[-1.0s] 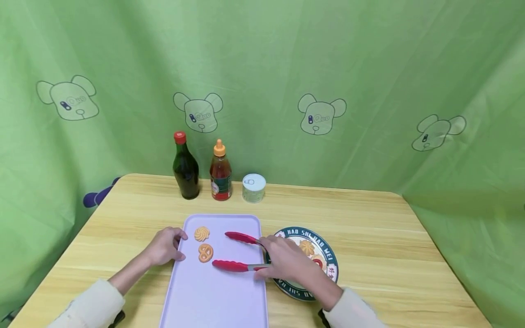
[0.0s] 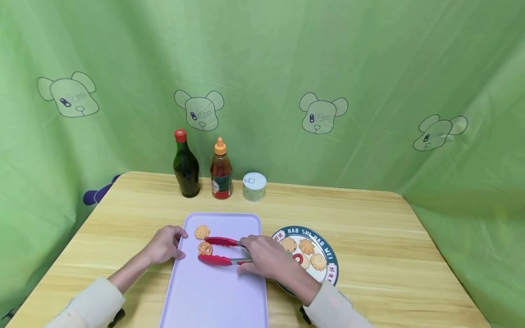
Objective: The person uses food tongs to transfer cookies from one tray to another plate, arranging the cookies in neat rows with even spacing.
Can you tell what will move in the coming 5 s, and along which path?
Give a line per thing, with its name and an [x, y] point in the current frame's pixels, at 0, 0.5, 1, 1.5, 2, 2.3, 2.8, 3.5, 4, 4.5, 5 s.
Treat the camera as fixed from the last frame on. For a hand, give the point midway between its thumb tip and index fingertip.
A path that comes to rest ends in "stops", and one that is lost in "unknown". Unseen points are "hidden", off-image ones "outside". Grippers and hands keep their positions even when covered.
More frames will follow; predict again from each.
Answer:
red-tipped metal food tongs: [242, 252] [253, 253] [275, 255] [302, 262] [325, 277] [335, 283] [347, 292] [334, 278] [303, 262] [271, 249] [249, 237]
pretzel-shaped cookie: [205, 249] [216, 247] [236, 247] [259, 252] [278, 262] [287, 269] [296, 276] stops
right hand: [252, 257] [265, 255] [285, 256] [311, 263] [331, 275] [340, 282] [351, 292] [340, 278] [312, 262] [281, 250] [260, 240]

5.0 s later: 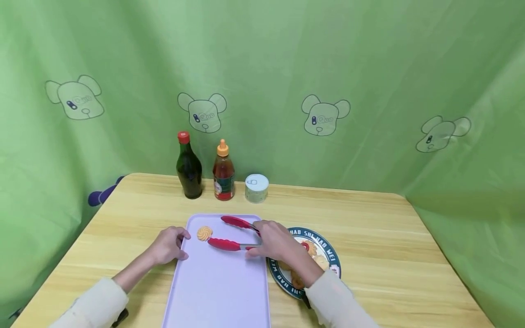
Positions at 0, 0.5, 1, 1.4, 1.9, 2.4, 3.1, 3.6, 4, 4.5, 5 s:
red-tipped metal food tongs: [251, 238] [236, 238] [235, 237] [243, 236] [259, 240] [282, 248] [327, 264] [353, 278] [365, 289] [368, 290] hidden
ridged shell-shaped cookie: [204, 233] [204, 233] [205, 231] [210, 231] [224, 233] [244, 240] [280, 251] [303, 263] [314, 272] [315, 277] [315, 277]
right hand: [262, 241] [250, 243] [248, 242] [255, 241] [271, 242] [292, 250] [337, 263] [361, 280] [371, 291] [374, 291] unknown

